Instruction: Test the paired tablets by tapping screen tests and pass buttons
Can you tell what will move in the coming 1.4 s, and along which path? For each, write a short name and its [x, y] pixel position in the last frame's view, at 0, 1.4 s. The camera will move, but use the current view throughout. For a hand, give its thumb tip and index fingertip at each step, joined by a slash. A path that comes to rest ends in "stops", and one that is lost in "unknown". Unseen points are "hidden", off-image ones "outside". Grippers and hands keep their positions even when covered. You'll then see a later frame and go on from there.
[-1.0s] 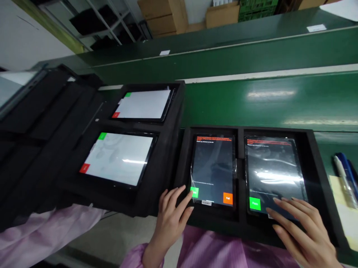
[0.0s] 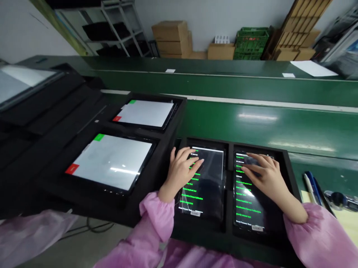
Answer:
left hand: [199, 158]/[198, 159] [217, 163]/[213, 152]
right hand: [243, 165]/[242, 167] [293, 175]/[282, 166]

